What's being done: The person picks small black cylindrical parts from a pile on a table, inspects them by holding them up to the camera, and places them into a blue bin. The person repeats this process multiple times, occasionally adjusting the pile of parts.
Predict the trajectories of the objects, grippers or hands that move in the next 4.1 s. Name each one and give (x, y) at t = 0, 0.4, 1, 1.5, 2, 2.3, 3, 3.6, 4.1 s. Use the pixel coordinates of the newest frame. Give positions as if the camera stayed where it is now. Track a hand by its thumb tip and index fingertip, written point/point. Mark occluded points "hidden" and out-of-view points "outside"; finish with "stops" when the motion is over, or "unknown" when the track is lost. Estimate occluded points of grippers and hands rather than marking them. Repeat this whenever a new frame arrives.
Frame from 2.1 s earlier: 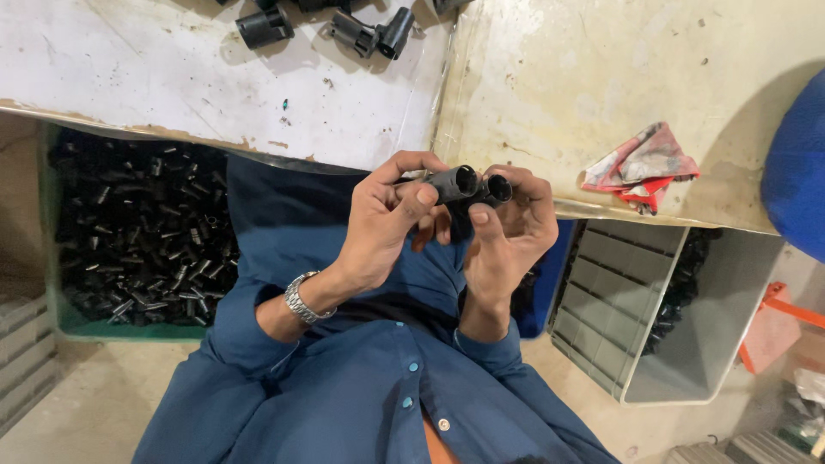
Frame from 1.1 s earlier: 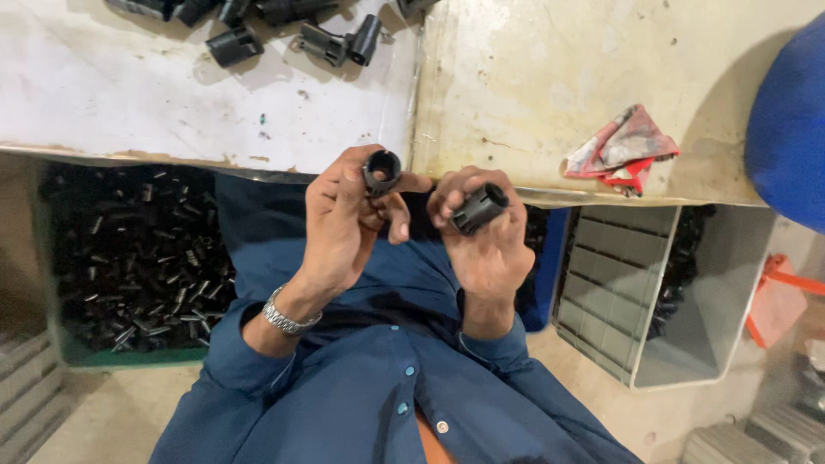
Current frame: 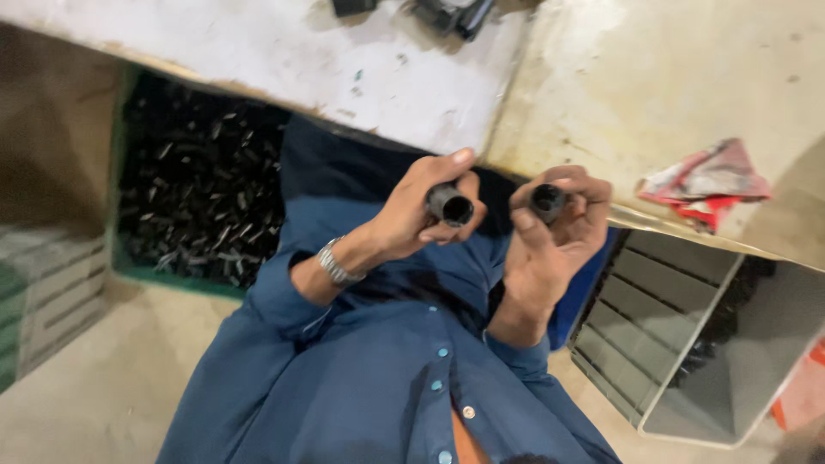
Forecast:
black cylindrical part: (450, 205) (409, 188) (422, 217) (459, 233) hidden hidden hidden hidden hidden
black cylindrical part: (548, 202) (543, 201) (528, 214) (507, 270) hidden hidden hidden hidden hidden
black cylindrical part: outside outside outside outside outside outside outside (465, 100) (459, 174)
left hand: (456, 147)/(446, 220) (444, 148)/(405, 218) (447, 168)/(425, 237) (457, 183)/(438, 221) (472, 256)/(463, 270) (476, 231)/(470, 255) (422, 57)/(423, 45) (436, 120)/(454, 53) (456, 200)/(445, 152)
right hand: (515, 209)/(559, 191) (512, 206)/(559, 184) (512, 227)/(542, 200) (495, 278)/(509, 246) (709, 397)/(703, 393) (590, 268)/(621, 283) (549, 66)/outside (474, 123)/(497, 88) (454, 189)/(482, 160)

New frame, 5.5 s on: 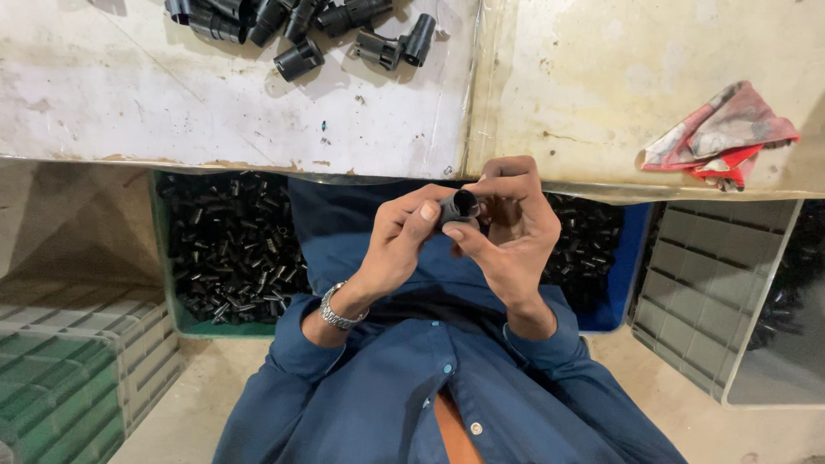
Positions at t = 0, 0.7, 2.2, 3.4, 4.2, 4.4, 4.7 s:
black cylindrical part: (378, 50) (378, 50) hidden (447, 185) (470, 192) (471, 199) (467, 207)
black cylindrical part: hidden hidden hidden (534, 184) (502, 208) stops
left hand: (429, 204)/(468, 204) (432, 204)/(463, 217) (419, 61)/(405, 6) (451, 204)/(433, 162) (468, 219)/(472, 173) (471, 223)/(476, 180) (470, 227)/(468, 185)
right hand: (448, 225)/(473, 191) (444, 217)/(470, 191) (659, 244)/(684, 229) (516, 201)/(549, 168) (489, 227)/(506, 185) stops

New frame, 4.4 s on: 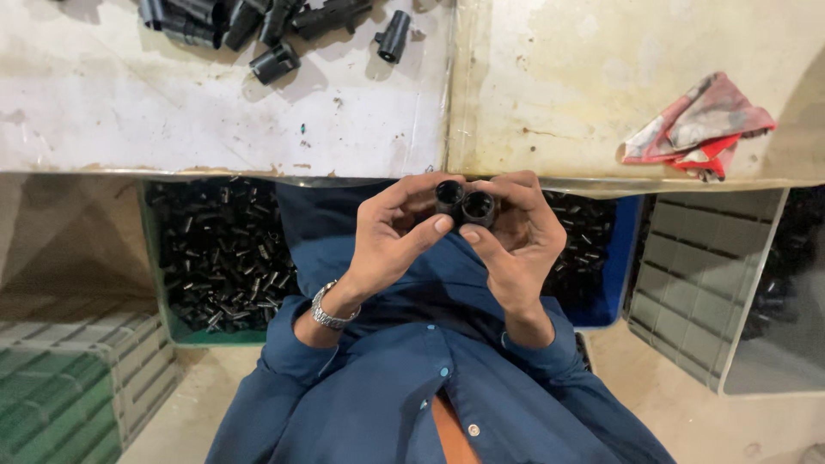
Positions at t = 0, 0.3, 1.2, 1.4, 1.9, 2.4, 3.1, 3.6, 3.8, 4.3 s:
black cylindrical part: (449, 197) (444, 205) (436, 212) (436, 212) (435, 215) (426, 206) (429, 213) (431, 225) (462, 238) hidden
black cylindrical part: (478, 208) (474, 205) (474, 205) (473, 208) (466, 215) (456, 209) (468, 214) (471, 237) (493, 251) hidden
left hand: (449, 221)/(452, 178) (447, 225)/(443, 184) (446, 231)/(428, 193) (447, 235)/(430, 194) (444, 235)/(431, 195) (436, 227)/(422, 186) (437, 230)/(429, 191) (430, 236)/(425, 199) (448, 249)/(456, 210) (490, 255)/(517, 227)
right hand: (462, 226)/(486, 185) (460, 224)/(484, 185) (457, 223)/(478, 186) (454, 224)/(480, 188) (453, 235)/(474, 196) (440, 233)/(461, 187) (443, 238)/(458, 186) (446, 242)/(454, 205) (464, 256)/(468, 225) (621, 292)/(659, 260)

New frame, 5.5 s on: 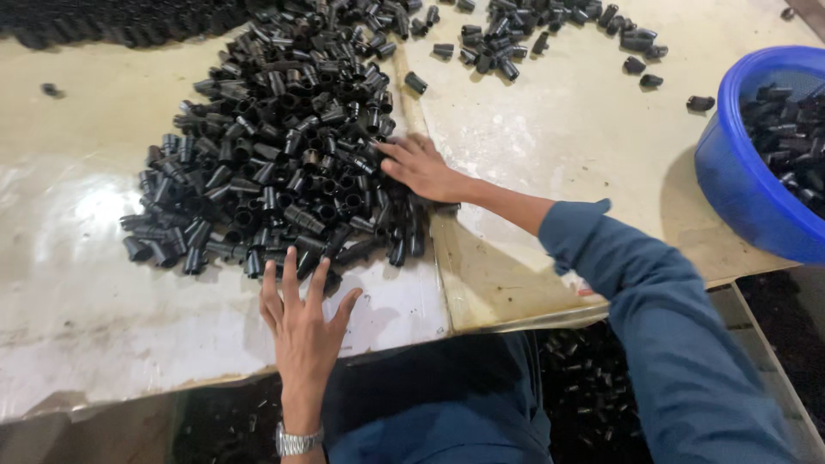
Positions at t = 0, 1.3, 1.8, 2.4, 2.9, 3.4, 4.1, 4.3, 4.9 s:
pile of black parts: (284, 148) (302, 158) (317, 192) (315, 243) (321, 254) (381, 254) stops
black cylindrical part: hidden hidden hidden hidden hidden (394, 302) (402, 295) (403, 294) (413, 293)
left hand: (357, 295)/(325, 262) (338, 285)/(322, 270) (334, 290)/(322, 279) (352, 307)/(336, 288) (350, 311)/(342, 288) (366, 309)/(357, 283) (350, 305)/(355, 277) (345, 312)/(355, 279) (356, 308)/(365, 285)
right hand: (379, 166)/(372, 143) (325, 51)/(320, 45) (365, 132)/(358, 127) (412, 253)/(383, 236) (425, 351)/(385, 339) (390, 311)/(374, 285) (394, 299)/(388, 274) (393, 298)/(392, 274) (412, 301)/(411, 276)

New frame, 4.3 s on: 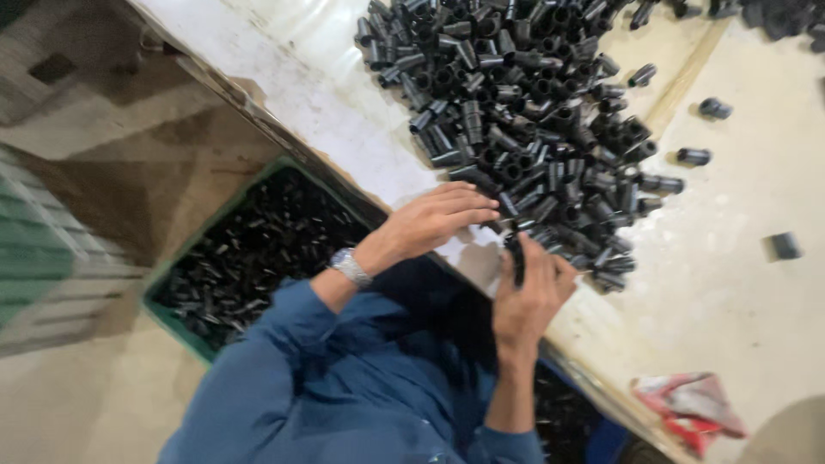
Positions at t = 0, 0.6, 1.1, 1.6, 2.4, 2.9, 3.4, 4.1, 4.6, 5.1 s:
black cylindrical part: hidden (488, 235) (462, 234) (493, 302) (494, 303) (494, 306) (435, 282) hidden hidden hidden
black cylindrical part: (516, 258) (524, 265) (525, 273) (510, 319) (517, 318) (527, 316) (457, 287) hidden hidden hidden
black cylindrical part: hidden hidden hidden (483, 215) (483, 215) (483, 215) (483, 215) (483, 215) (494, 220) (479, 254)
left hand: (458, 226)/(494, 211) (468, 231)/(496, 222) (484, 252)/(474, 219) (483, 309)/(493, 303) (485, 311)/(499, 293) (503, 321)/(517, 289) (430, 295)/(443, 271) (429, 272)/(443, 265) (487, 234)/(492, 208) (475, 264)/(483, 240)
right hand: (505, 252)/(525, 235) (516, 269)/(537, 252) (516, 277)/(543, 264) (500, 330)/(524, 308) (498, 323)/(535, 303) (525, 323)/(547, 317) (507, 318)/(507, 308) (517, 291)/(525, 269) (542, 303)/(556, 279) (527, 291)/(524, 257)

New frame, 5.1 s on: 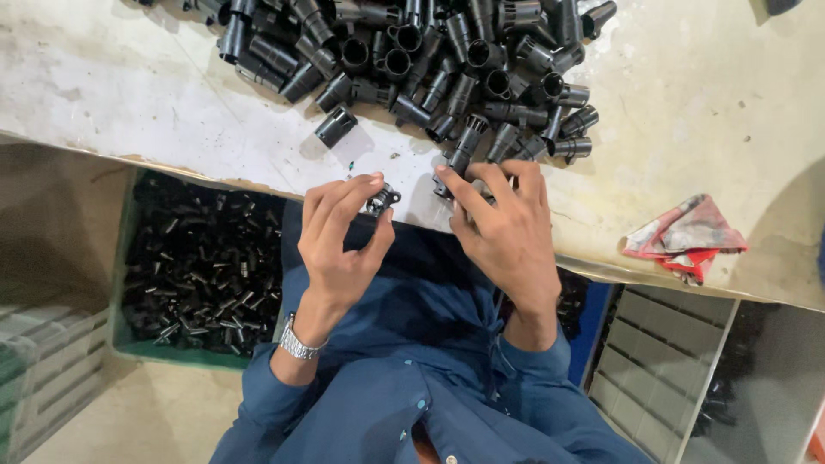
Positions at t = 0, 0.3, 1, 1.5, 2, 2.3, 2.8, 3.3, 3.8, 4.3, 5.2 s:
black cylindrical part: (380, 200) (400, 200) (426, 225) (422, 231) (422, 228) (368, 236) hidden hidden hidden hidden hidden
black cylindrical part: (480, 193) (477, 193) (483, 233) (448, 250) (449, 246) (387, 249) hidden hidden hidden hidden hidden
black cylindrical part: hidden hidden (491, 206) (491, 206) (491, 206) (491, 206) (500, 221) (484, 189) (466, 154) (465, 232) (450, 246)
black cylindrical part: hidden (453, 169) (453, 169) (453, 169) (453, 169) (453, 169) (453, 169) (435, 173) (363, 213) (438, 229) (427, 223)
left hand: (386, 208)/(375, 181) (407, 210)/(392, 184) (428, 243)/(419, 207) (413, 249)/(415, 210) (421, 249)/(419, 206) (362, 254)/(360, 214) (285, 234)/(276, 211) (430, 186)/(431, 160) (393, 218)/(372, 181) (447, 248)/(445, 204) (431, 249)/(437, 199)
right hand: (464, 207)/(443, 172) (478, 211)/(486, 179) (476, 249)/(494, 212) (435, 262)/(465, 234) (434, 257)/(465, 230) (440, 265)/(465, 240) (488, 228)/(503, 202) (502, 184)/(516, 142) (458, 170)/(465, 136) (457, 245)/(475, 210) (445, 259)/(458, 221)

